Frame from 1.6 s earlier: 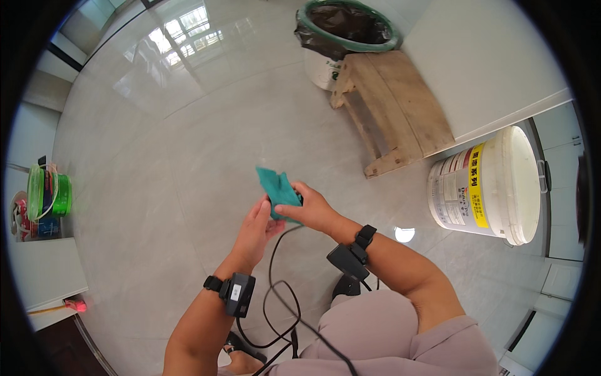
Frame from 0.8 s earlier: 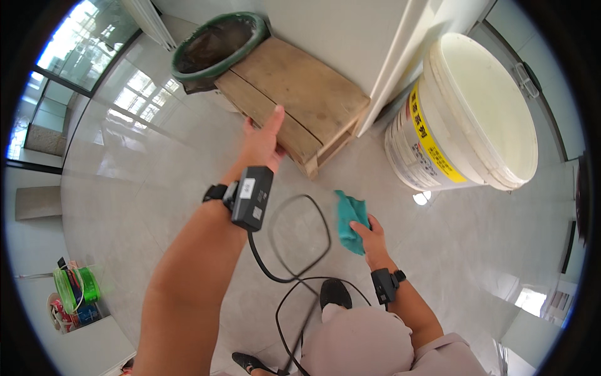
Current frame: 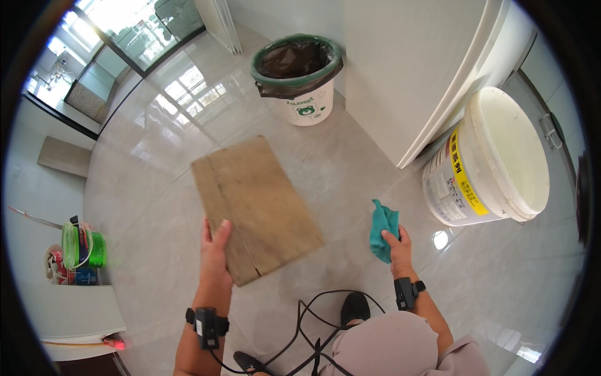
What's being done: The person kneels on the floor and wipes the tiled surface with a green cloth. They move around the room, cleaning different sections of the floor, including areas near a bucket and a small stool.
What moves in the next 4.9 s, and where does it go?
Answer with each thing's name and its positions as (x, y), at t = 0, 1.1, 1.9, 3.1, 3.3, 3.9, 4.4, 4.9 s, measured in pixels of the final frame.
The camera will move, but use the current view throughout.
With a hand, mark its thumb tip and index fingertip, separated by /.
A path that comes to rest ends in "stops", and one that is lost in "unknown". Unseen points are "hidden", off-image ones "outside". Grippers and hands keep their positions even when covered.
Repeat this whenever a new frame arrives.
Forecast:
green cloth: (383, 230) (411, 175) (306, 179) (303, 133) (290, 158) (391, 182) (301, 259) (362, 157)
small wooden stool: (256, 209) (225, 120) stops
left hand: (228, 220)/(219, 207) (205, 122)/(210, 146) (249, 125)/(231, 94) (263, 290)/(235, 264) (263, 290)/(235, 264) (256, 285)/(233, 259) (267, 294)/(255, 273) (295, 311)/(282, 278)
right hand: (385, 230)/(389, 223) (407, 192)/(405, 178) (331, 188)/(316, 178) (309, 145)/(307, 130) (303, 174)/(295, 160) (392, 205)/(389, 191) (308, 255)/(302, 254) (356, 180)/(361, 176)

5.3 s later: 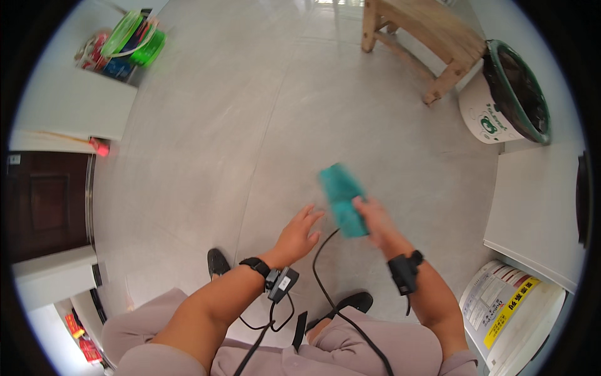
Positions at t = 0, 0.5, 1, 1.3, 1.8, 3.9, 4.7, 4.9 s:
green cloth: (344, 199) (451, 193) (312, 210) (300, 197) (324, 287) (185, 176) (273, 94) (312, 155)
left hand: (316, 237)/(322, 214) (309, 261)/(317, 244) (313, 221)/(306, 205) (304, 208)/(293, 176) (319, 291)/(329, 288) (185, 184)/(186, 168) (261, 108)/(273, 94) (297, 168)/(322, 166)
right hand: (358, 198)/(352, 196) (441, 202)/(446, 192) (316, 230)/(314, 206) (313, 225)/(303, 196) (367, 193)/(362, 182) (350, 198)/(345, 198) (350, 193)/(347, 205) (349, 193)/(346, 205)

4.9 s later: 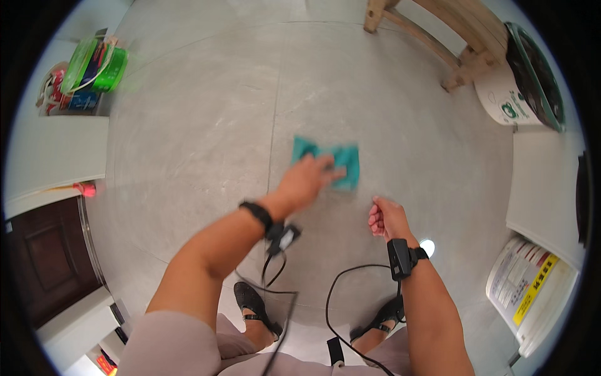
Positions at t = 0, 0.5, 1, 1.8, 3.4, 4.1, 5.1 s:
green cloth: (329, 162) (303, 138) (380, 231) (435, 242) (356, 148) (494, 162) (457, 151)
left hand: (313, 180)/(342, 172) (279, 150)/(297, 135) (363, 241)/(380, 245) (292, 231)/(277, 234) (287, 228)/(275, 238) (292, 236)/(279, 245) (287, 255)/(289, 246)
right hand: (376, 198)/(374, 212) (363, 217)/(356, 232) (341, 275)/(331, 286) (433, 258)/(444, 250) (357, 169)/(355, 155) (482, 167)/(493, 157) (456, 160)/(461, 143)

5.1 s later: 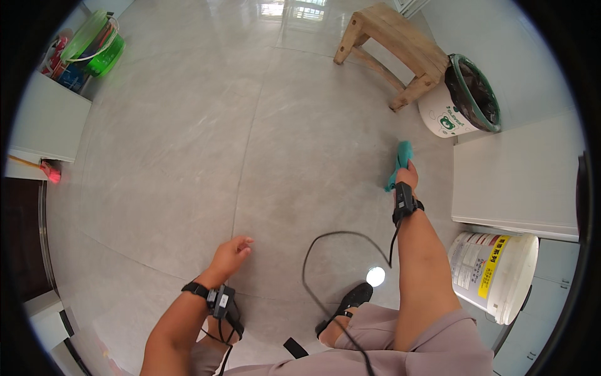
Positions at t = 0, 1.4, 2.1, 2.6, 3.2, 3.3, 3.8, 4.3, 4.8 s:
green cloth: (402, 162) (309, 211) (237, 229) (206, 231) (181, 215) (152, 204) (192, 256) (136, 201) (173, 239)
left hand: (248, 250)/(250, 243) (147, 260)/(146, 255) (159, 247)/(168, 260) (154, 251)/(163, 259) (156, 256)/(163, 263) (157, 256)/(164, 263) (164, 302)/(170, 300) (142, 278)/(143, 274) (178, 320)/(160, 318)
right hand: (401, 168)/(405, 155) (315, 224)/(312, 201) (230, 237)/(242, 214) (216, 214)/(202, 230) (182, 201)/(176, 213) (151, 186)/(146, 198) (191, 246)/(194, 246) (140, 199)/(132, 202) (177, 223)/(174, 237)

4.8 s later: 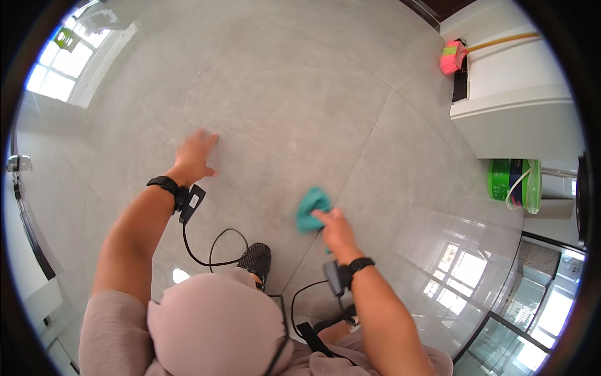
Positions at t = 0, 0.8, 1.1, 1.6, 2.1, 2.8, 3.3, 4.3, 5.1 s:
green cloth: (314, 211) (322, 161) (281, 150) (350, 92) (209, 170) (423, 202) (401, 150) (376, 126) (411, 53)
left hand: (210, 174)/(214, 137) (188, 169)/(180, 132) (184, 181)/(172, 141) (181, 184)/(170, 142) (178, 189)/(164, 142) (173, 187)/(159, 136) (169, 187)/(154, 136) (237, 120)/(236, 82) (243, 123)/(256, 78)
right hand: (330, 228)/(316, 214) (336, 173)/(323, 158) (293, 163)/(292, 160) (360, 108)/(351, 89) (220, 169)/(210, 164) (424, 199)/(426, 197) (400, 146)/(398, 144) (387, 144)/(379, 125) (422, 58)/(415, 43)

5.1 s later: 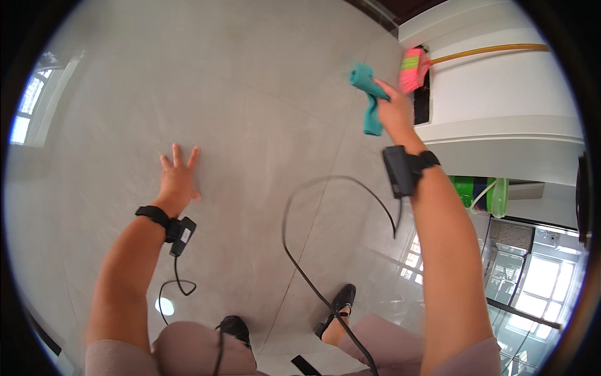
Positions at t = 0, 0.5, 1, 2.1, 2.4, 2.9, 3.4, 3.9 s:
green cloth: (369, 94) (458, 162) (384, 205) (329, 72) (256, 45) (303, 33) (166, 148) (301, 21)
left hand: (192, 200)/(195, 147) (192, 201)/(195, 149) (182, 210)/(185, 155) (191, 204)/(176, 163) (189, 206)/(175, 164) (186, 206)/(179, 163) (215, 206)/(172, 170) (220, 206)/(171, 170)
right hand: (381, 100)/(374, 81) (461, 165)/(460, 161) (392, 201)/(393, 203) (340, 78)/(331, 74) (279, 63)/(262, 57) (300, 28)/(299, 24) (190, 152)/(171, 157) (296, 29)/(294, 20)

